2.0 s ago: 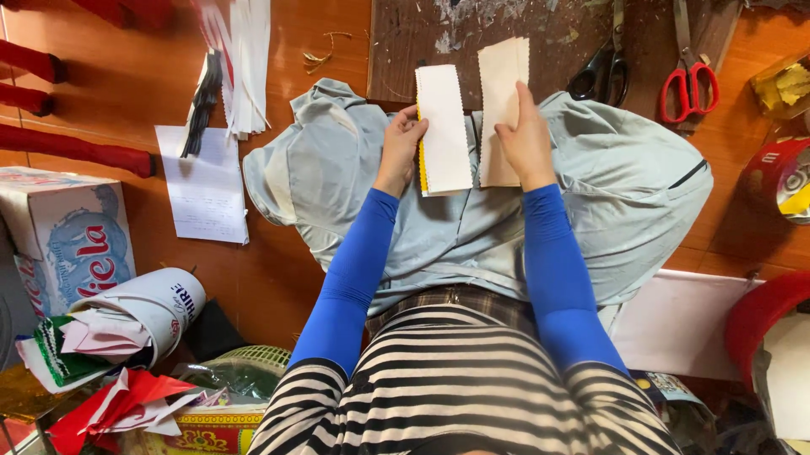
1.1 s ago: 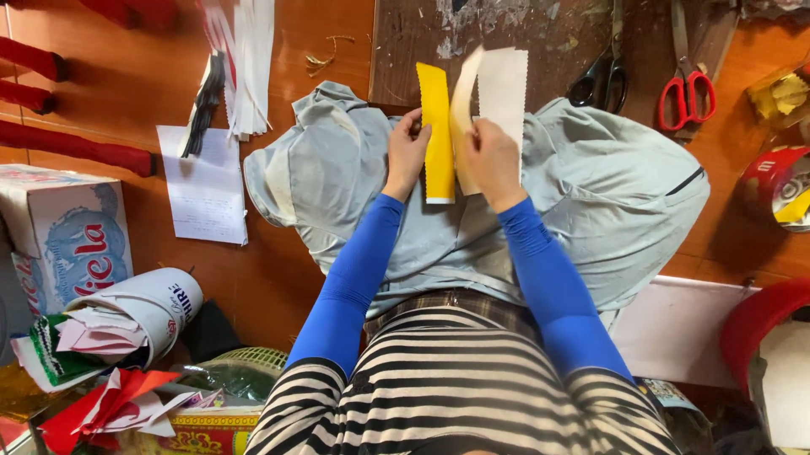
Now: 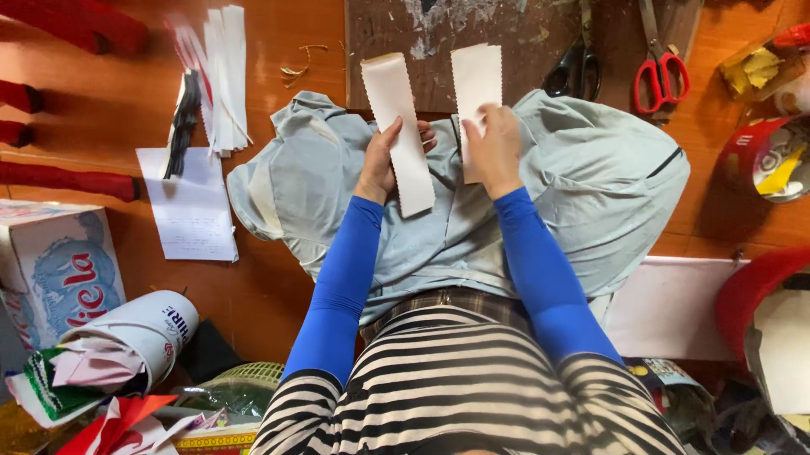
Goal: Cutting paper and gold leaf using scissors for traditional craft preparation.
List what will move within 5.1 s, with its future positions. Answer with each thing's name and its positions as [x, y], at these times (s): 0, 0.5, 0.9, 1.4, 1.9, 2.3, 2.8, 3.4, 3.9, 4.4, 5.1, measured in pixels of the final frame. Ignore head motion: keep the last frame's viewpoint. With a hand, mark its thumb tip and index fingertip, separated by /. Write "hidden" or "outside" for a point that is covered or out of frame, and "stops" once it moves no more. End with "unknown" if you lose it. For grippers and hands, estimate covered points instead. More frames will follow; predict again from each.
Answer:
yellow and white zigzag-edged paper strips: [400, 133] [404, 134] [400, 130] [397, 128] [395, 129] [385, 121] [369, 133] [387, 136] [464, 146] [448, 186] [435, 185]
cream zigzag-edged paper piece: [478, 111] [475, 111] [445, 109] [444, 120] [444, 124] [468, 109] [538, 87] outside hidden hidden hidden
left hand: [398, 116]/[420, 122] [401, 111]/[421, 113] [413, 118]/[417, 110] [418, 125]/[409, 115] [414, 121]/[407, 110] [397, 124]/[387, 116] [372, 128]/[367, 116] [391, 137]/[388, 120] [462, 164]/[461, 151] [413, 166]/[439, 146] [424, 191]/[447, 163]
right hand: [465, 123]/[481, 110] [491, 117]/[498, 107] [471, 115]/[472, 109] [455, 128]/[454, 126] [454, 132]/[455, 122] [471, 115]/[479, 105] [527, 109]/[531, 91] outside [514, 169]/[508, 159] [464, 170]/[467, 135] [473, 179]/[478, 153]

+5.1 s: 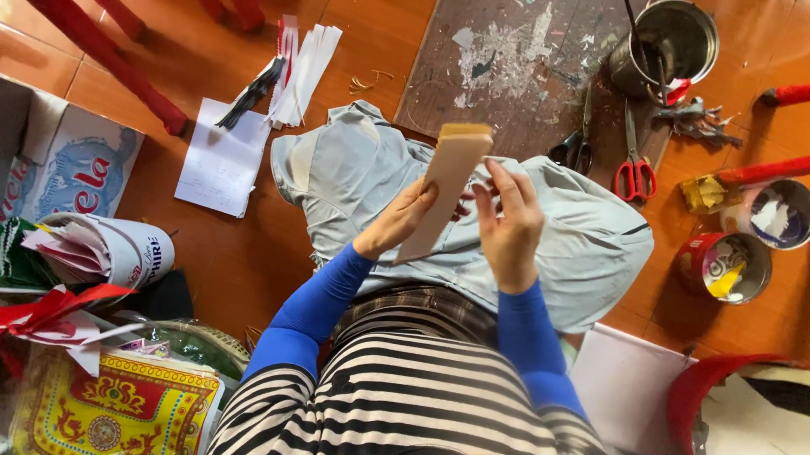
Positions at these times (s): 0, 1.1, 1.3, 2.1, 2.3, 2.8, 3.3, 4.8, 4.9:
yellow and white zigzag-edged paper strips: [444, 190] [447, 222] [448, 219] [446, 216] [447, 217] [470, 200] [471, 173] [450, 246] [441, 253]
left hand: [435, 188]/[459, 177] [447, 215]/[470, 209] [448, 217]/[466, 216] [440, 207]/[457, 223] [445, 214]/[459, 229] [418, 200]/[436, 189] [409, 179]/[419, 146] [398, 264]/[437, 237] [436, 249]/[459, 241]
right hand: [479, 186]/[491, 159] [497, 179]/[501, 176] [496, 178]/[500, 177] [498, 194]/[503, 164] [504, 188]/[504, 170] [533, 187]/[522, 196] [539, 175]/[525, 177] [525, 241]/[514, 235] [506, 242]/[498, 242]

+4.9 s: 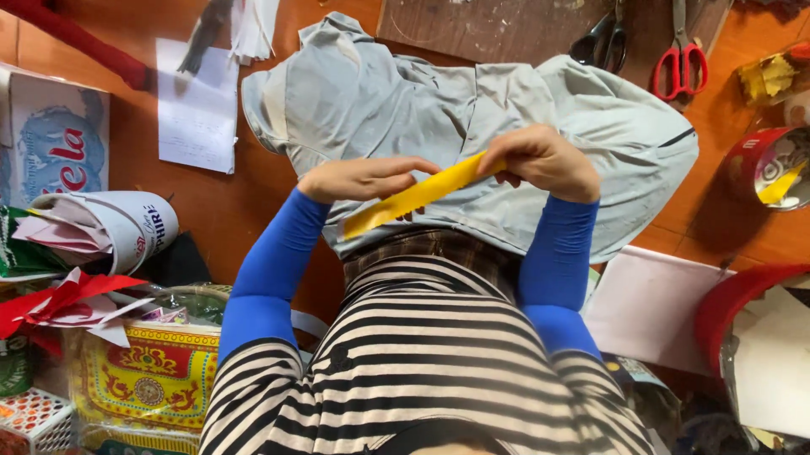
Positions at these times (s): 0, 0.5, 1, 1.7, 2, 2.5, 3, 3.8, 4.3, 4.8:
yellow and white zigzag-edged paper strips: [421, 195] [425, 177] [437, 144] [441, 147] [448, 157] [460, 134] [497, 100] [494, 103] [503, 88] [477, 80]
left hand: [413, 195]/[441, 178] [432, 177]/[428, 195] [441, 142]/[442, 158] [443, 139]/[448, 160] [454, 150]/[456, 172] [449, 122]/[462, 145] [450, 136]/[461, 153] [441, 149]/[447, 162] [426, 140]/[435, 129] [404, 107]/[410, 110]
right hand: [497, 169]/[486, 172] [497, 153]/[482, 154] [467, 111]/[457, 108] [460, 105]/[454, 110] [505, 84]/[496, 92] [468, 106]/[462, 112] [480, 96]/[475, 98] [454, 117]/[450, 120] [462, 99]/[453, 101] [571, 36]/[553, 49]

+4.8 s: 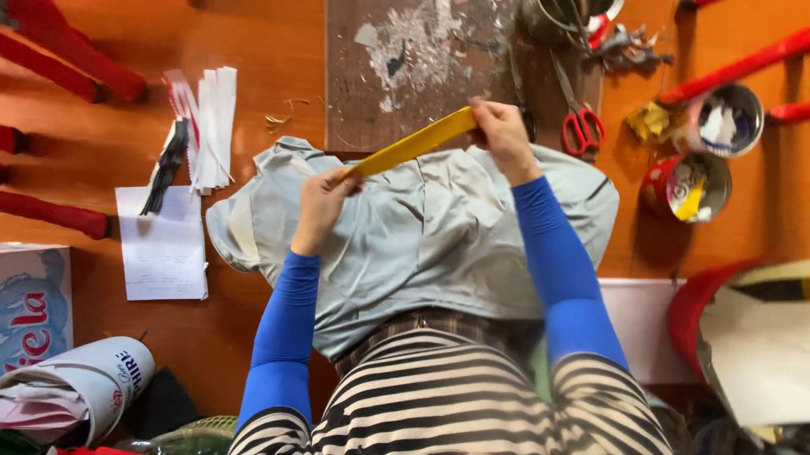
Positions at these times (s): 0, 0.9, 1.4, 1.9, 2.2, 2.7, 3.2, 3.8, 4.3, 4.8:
yellow and white zigzag-edged paper strips: [411, 145] [312, 193] [316, 227] [328, 215] [324, 204] [330, 203] [316, 193] [307, 173] [309, 161] [300, 153]
black pinking shears: [520, 107] [396, 200] [339, 267] [347, 247] [338, 276] [350, 246] [342, 253] [339, 264] [336, 250] [335, 261]
left hand: [354, 177]/[361, 178] [285, 138]/[296, 150] [293, 182]/[302, 194] [303, 182]/[309, 188] [298, 172]/[305, 184] [306, 179]/[311, 183] [293, 174]/[303, 182] [292, 173]/[302, 182] [300, 184]/[310, 181] [290, 173]/[302, 180]
right hand: [476, 100]/[466, 112] [398, 217]/[403, 187] [339, 283]/[348, 214] [347, 260]/[356, 198] [342, 283]/[340, 215] [349, 257]/[354, 197] [344, 263]/[348, 210] [341, 278]/[344, 206] [338, 260]/[343, 211] [340, 278]/[340, 207]

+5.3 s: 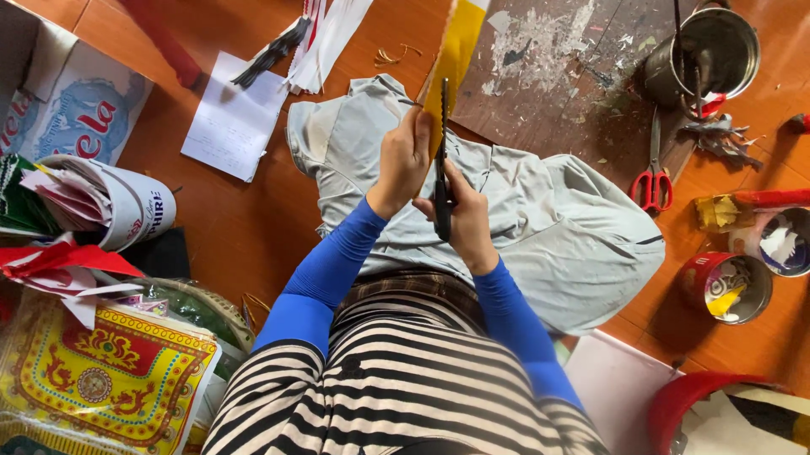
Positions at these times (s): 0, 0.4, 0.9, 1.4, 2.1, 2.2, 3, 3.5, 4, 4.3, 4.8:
yellow and white zigzag-edged paper strips: [444, 78] [441, 83] [445, 80] [441, 90] [440, 95] [442, 90] [431, 107] [421, 109] [327, 2] [233, 77] [214, 113]
black pinking shears: [443, 171] [436, 180] [438, 175] [436, 175] [436, 177] [437, 176] [435, 185] [431, 182] [461, 190] [473, 175] [499, 177]
left hand: [426, 115]/[428, 122] [421, 109]/[423, 118] [421, 110]/[424, 119] [419, 113]/[424, 121] [420, 106]/[424, 122] [421, 108]/[426, 120] [423, 109]/[426, 120] [426, 90]/[438, 88] [329, 26]/outside [231, 104]/[234, 75] [281, 84]/[271, 60]
right hand: [416, 200]/[442, 157] [409, 210]/[441, 163] [414, 213]/[436, 161] [408, 203]/[431, 171] [411, 205]/[434, 166] [413, 202]/[435, 165] [406, 214]/[439, 163] [416, 210]/[442, 166] [451, 221]/[476, 179] [465, 211]/[492, 174] [486, 209]/[522, 174]

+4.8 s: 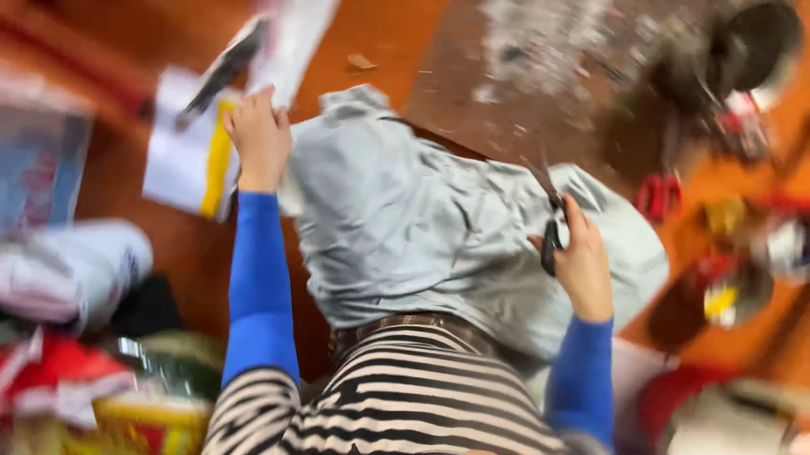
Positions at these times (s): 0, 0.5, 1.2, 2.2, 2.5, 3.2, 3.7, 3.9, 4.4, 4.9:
black pinking shears: [553, 217] [701, 325] [651, 300] [643, 293] stops
patterned cardboard box of paper scraps: hidden hidden hidden hidden hidden outside outside outside outside [704, 423]
left hand: [282, 110]/[267, 85] [468, 247]/[483, 230] [461, 223]/[473, 214] [459, 212]/[474, 205] [521, 229]/[544, 221] [562, 324]/[568, 315] [566, 325]/[574, 317] [566, 325]/[573, 317] [562, 323]/[569, 316] [552, 317]/[562, 315]
right hand: [532, 237]/[572, 195] [648, 314]/[698, 317] [622, 296]/[645, 299] [653, 364]/[672, 371] [673, 371]/[673, 376] outside outside outside outside [665, 383]/[665, 384]

